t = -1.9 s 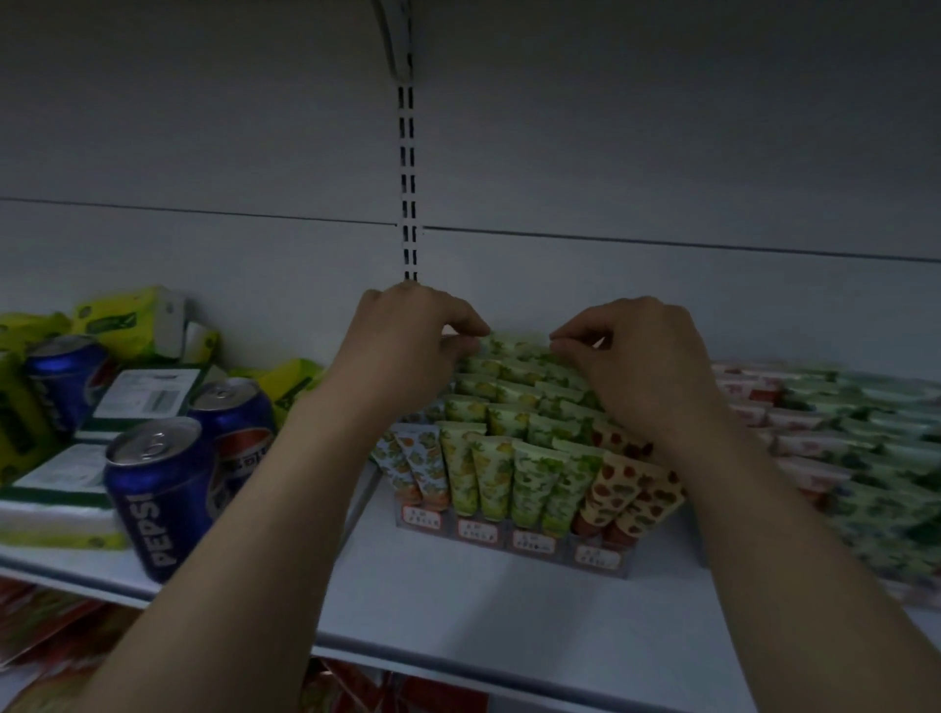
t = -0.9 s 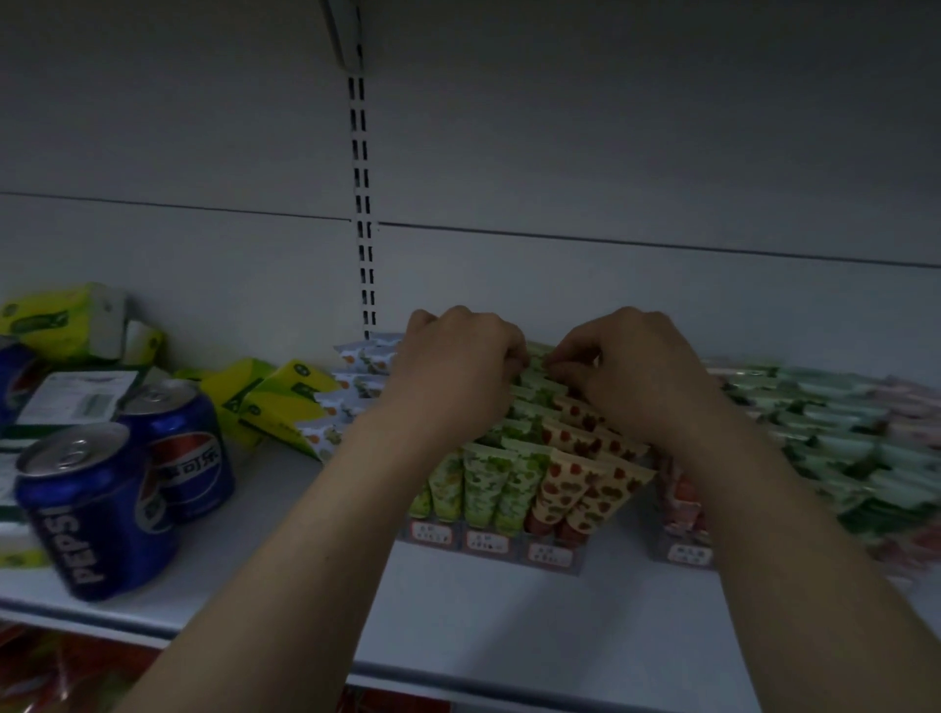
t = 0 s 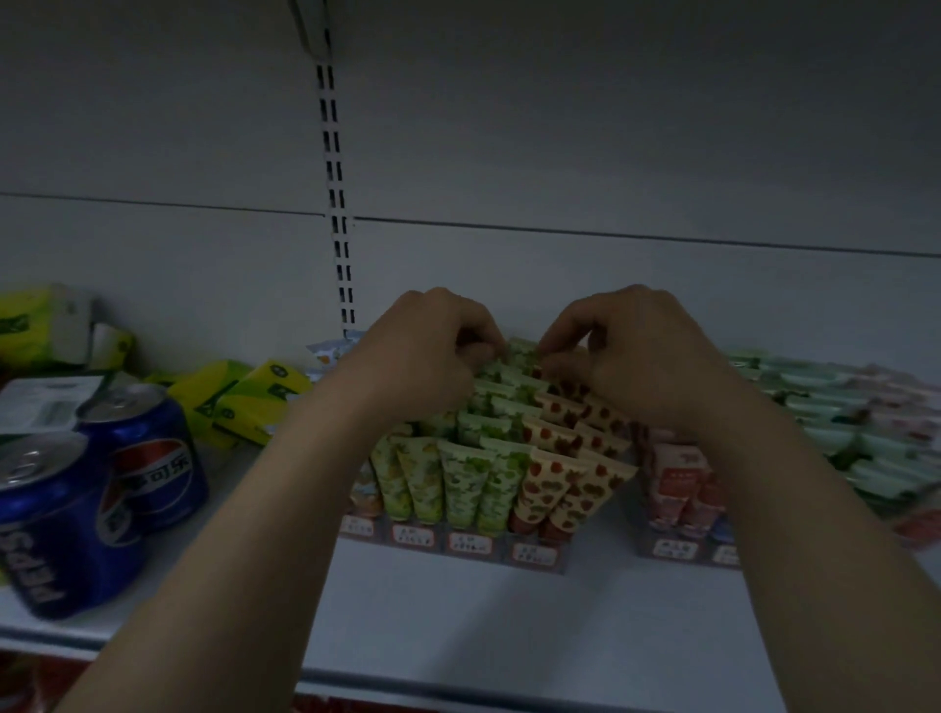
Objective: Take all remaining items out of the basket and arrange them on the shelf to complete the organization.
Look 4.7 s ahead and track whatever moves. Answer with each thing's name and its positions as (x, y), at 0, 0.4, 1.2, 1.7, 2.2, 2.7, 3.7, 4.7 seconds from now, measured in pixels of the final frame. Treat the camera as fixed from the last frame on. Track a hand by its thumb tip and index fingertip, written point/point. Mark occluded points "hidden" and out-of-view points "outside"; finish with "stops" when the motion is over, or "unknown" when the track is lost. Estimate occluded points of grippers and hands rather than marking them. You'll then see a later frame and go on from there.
left hand: (483, 343)/(505, 348) (484, 358)/(486, 356) (500, 343)/(495, 364) (437, 302)/(453, 291) (399, 282)/(437, 268) (397, 309)/(425, 300) (440, 321)/(450, 325) (450, 339)/(466, 329)
right hand: (547, 354)/(537, 352) (527, 365)/(511, 365) (533, 370)/(532, 382) (564, 309)/(556, 310) (534, 329)/(527, 336) (509, 334)/(505, 331) (456, 345)/(463, 330) (505, 362)/(494, 349)

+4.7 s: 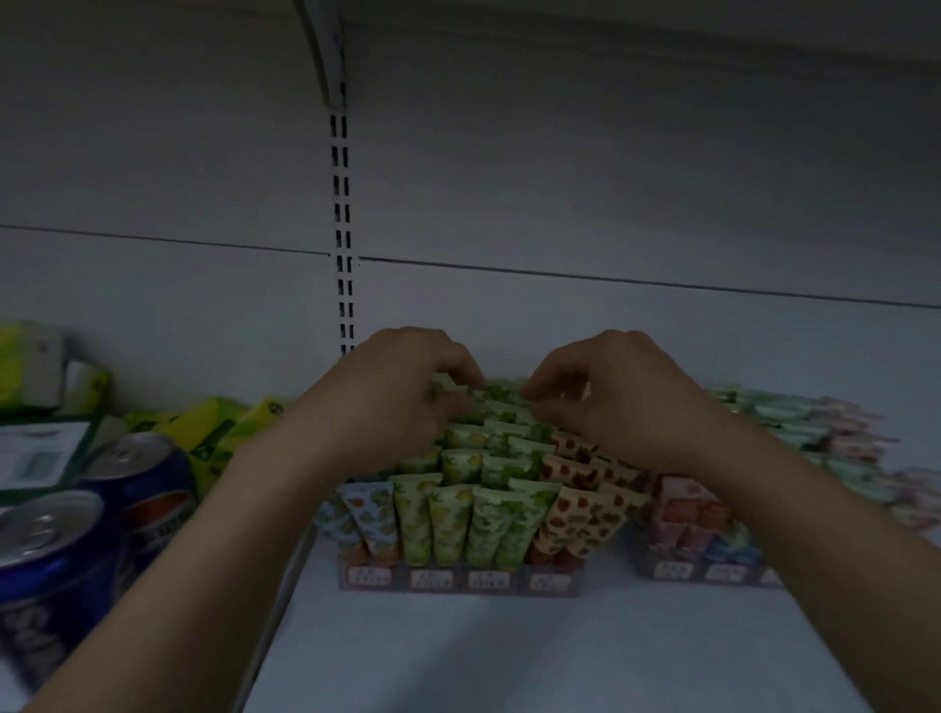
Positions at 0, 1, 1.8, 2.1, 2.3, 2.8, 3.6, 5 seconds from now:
left hand: (476, 385)/(489, 373) (475, 424)/(485, 429) (483, 416)/(490, 427) (489, 416)/(506, 417) (455, 396)/(467, 386) (367, 407)/(387, 391) (425, 404)/(423, 406) (421, 413)/(419, 411)
right hand: (528, 405)/(516, 392) (529, 426)/(530, 433) (524, 431)/(532, 435) (522, 428)/(524, 432) (508, 399)/(504, 397) (432, 419)/(432, 412) (449, 419)/(459, 432) (451, 418)/(452, 420)

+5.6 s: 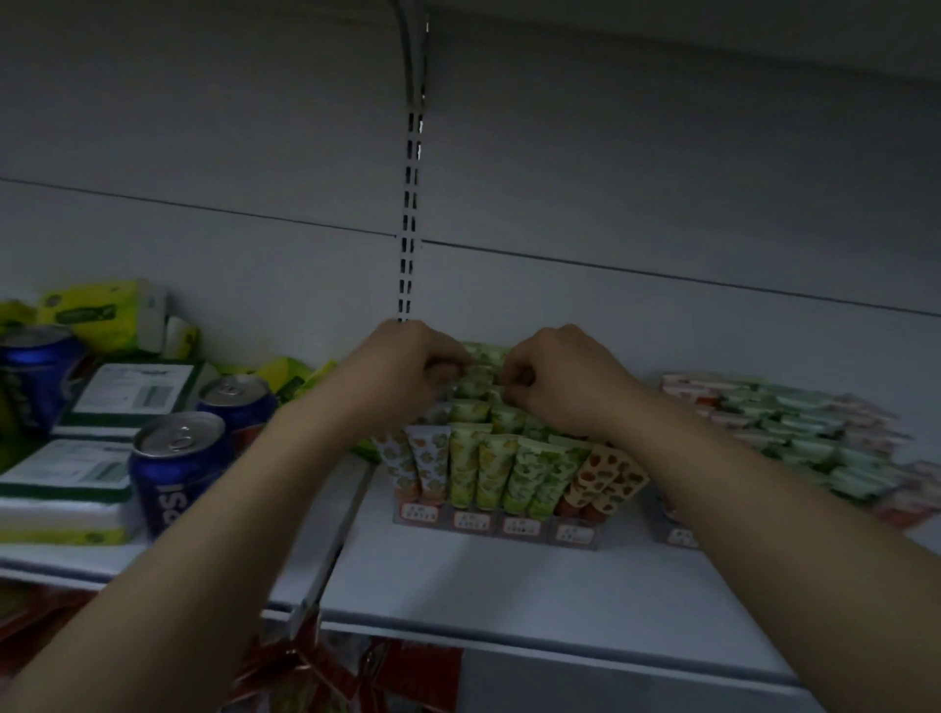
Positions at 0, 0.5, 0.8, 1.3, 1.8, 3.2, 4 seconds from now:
left hand: (455, 362)/(470, 368) (393, 371)/(414, 361) (402, 359)/(413, 362) (392, 349)/(410, 355) (396, 314)/(407, 305) (507, 340)/(516, 314) (697, 379)/(699, 361)
right hand: (499, 387)/(495, 384) (431, 370)/(433, 369) (434, 368)/(435, 373) (426, 358)/(436, 362) (469, 313)/(465, 308) (597, 338)/(587, 292) (762, 374)/(746, 360)

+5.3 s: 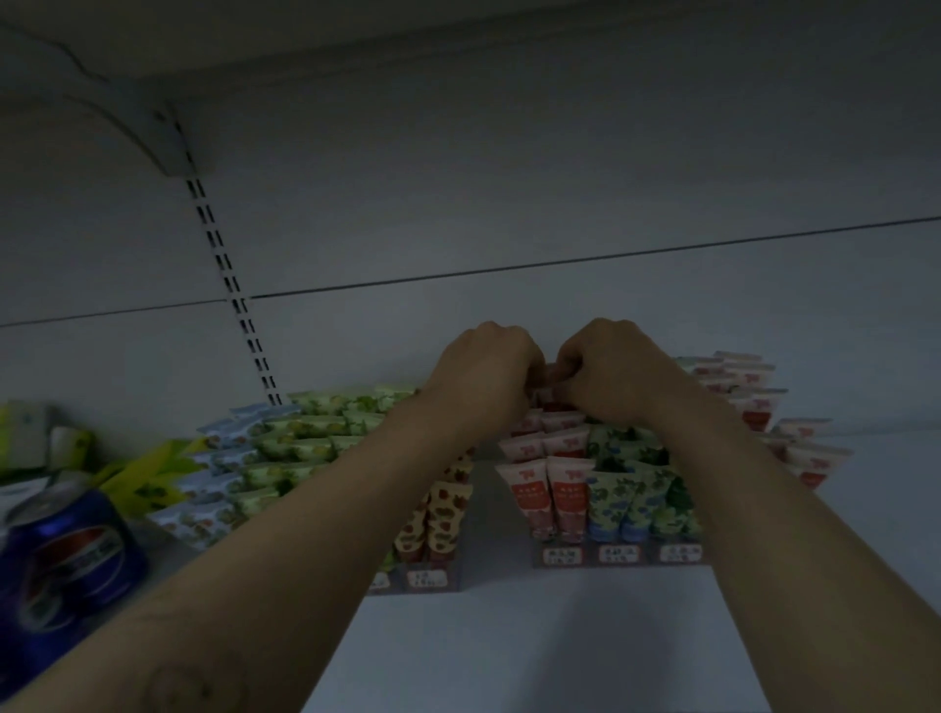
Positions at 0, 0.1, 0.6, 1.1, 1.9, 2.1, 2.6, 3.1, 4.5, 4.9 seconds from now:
pink and red hand cream tube: (550, 382) (549, 381) (554, 395) (554, 395) (556, 395) (560, 400) (565, 397) hidden hidden hidden
left hand: (513, 384)/(537, 377) (512, 383)/(535, 380) (508, 360)/(527, 348) (521, 366)/(535, 354) (534, 401)/(544, 379) (533, 408)/(549, 391) (532, 409)/(526, 410) (643, 466)/(639, 435) (597, 393)/(601, 375) (595, 398)/(609, 380)
right hand: (563, 378)/(570, 396) (559, 381)/(565, 396) (549, 356)/(541, 351) (561, 358)/(544, 360) (572, 387)/(558, 380) (569, 399)/(560, 392) (588, 397)/(573, 389) (705, 424)/(686, 398) (730, 414)/(703, 380) (728, 362)/(689, 353)

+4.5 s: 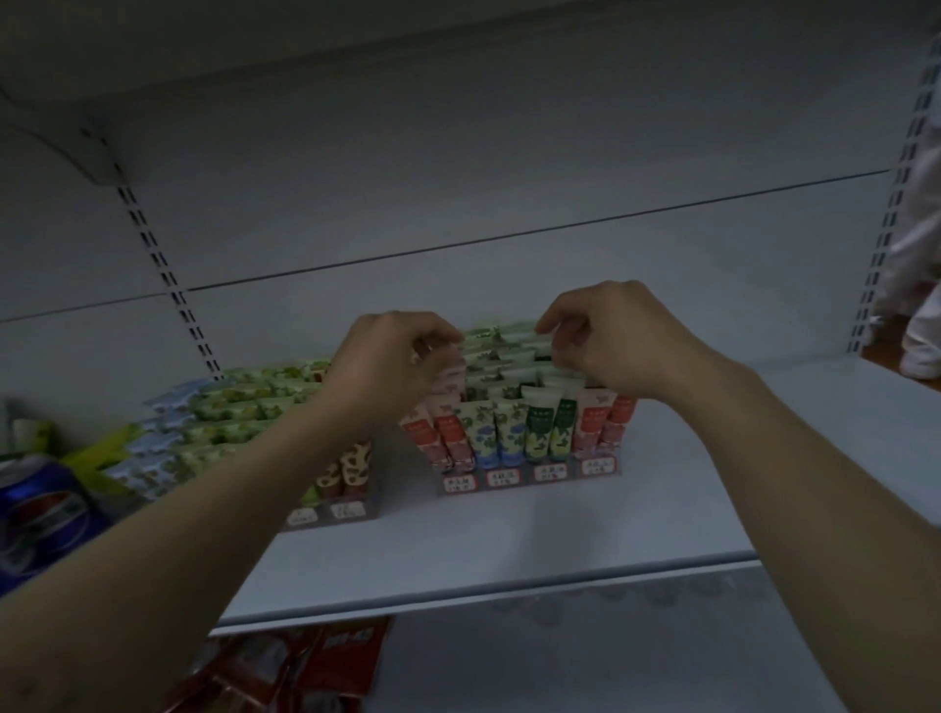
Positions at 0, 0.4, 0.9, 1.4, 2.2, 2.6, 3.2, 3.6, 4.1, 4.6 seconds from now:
left hand: (455, 345)/(462, 332) (461, 351)/(476, 337) (506, 367)/(515, 364) (479, 374)/(488, 366) (459, 362)/(472, 341) (479, 360)/(487, 354) (507, 375)/(509, 374) (503, 374)/(504, 379) (498, 374)/(498, 380) (460, 357)/(473, 337)
right hand: (557, 354)/(539, 331) (559, 316)/(533, 311) (555, 357)/(545, 351) (515, 363)/(507, 354) (539, 370)/(527, 380) (540, 335)/(526, 339) (553, 386)/(544, 375) (555, 378)/(545, 375) (563, 379)/(550, 379) (526, 329)/(518, 325)

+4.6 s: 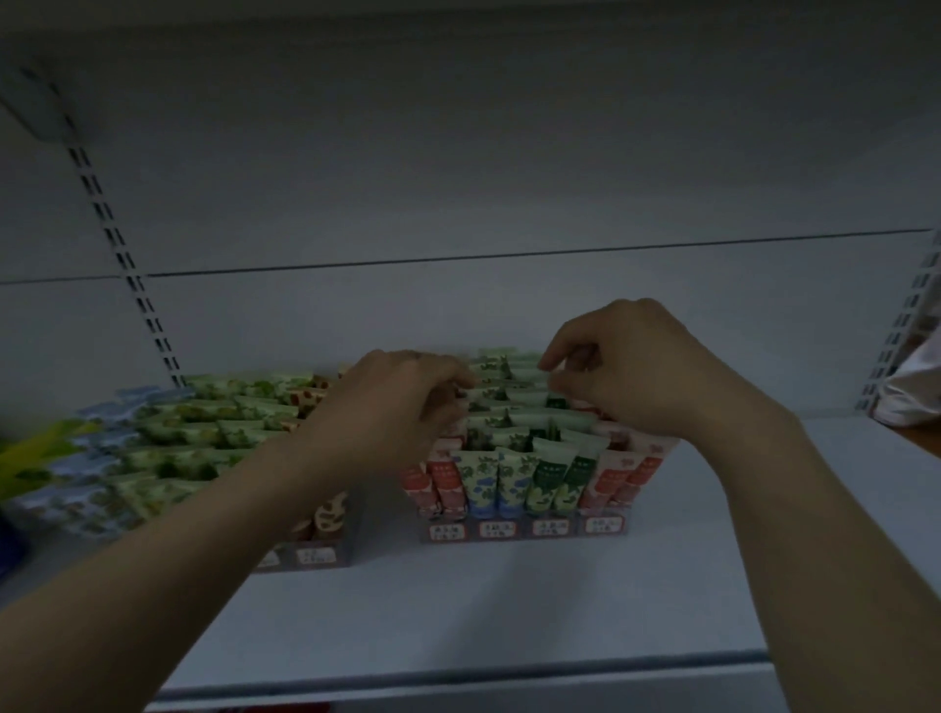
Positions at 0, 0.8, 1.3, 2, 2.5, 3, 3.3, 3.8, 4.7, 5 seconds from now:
left hand: (467, 397)/(482, 373) (475, 411)/(487, 393) (467, 409)/(482, 414) (474, 419)/(485, 415) (483, 376)/(494, 375) (474, 380)/(479, 378) (464, 391)/(473, 390) (445, 392)/(467, 398) (464, 394)/(464, 401) (463, 401)/(464, 406)
right hand: (548, 374)/(538, 367) (500, 430)/(504, 425) (510, 421)/(509, 423) (501, 428)/(499, 424) (525, 363)/(521, 365) (497, 392)/(499, 389) (506, 392)/(511, 384) (499, 397)/(503, 396) (502, 402)/(493, 396) (494, 401)/(494, 394)

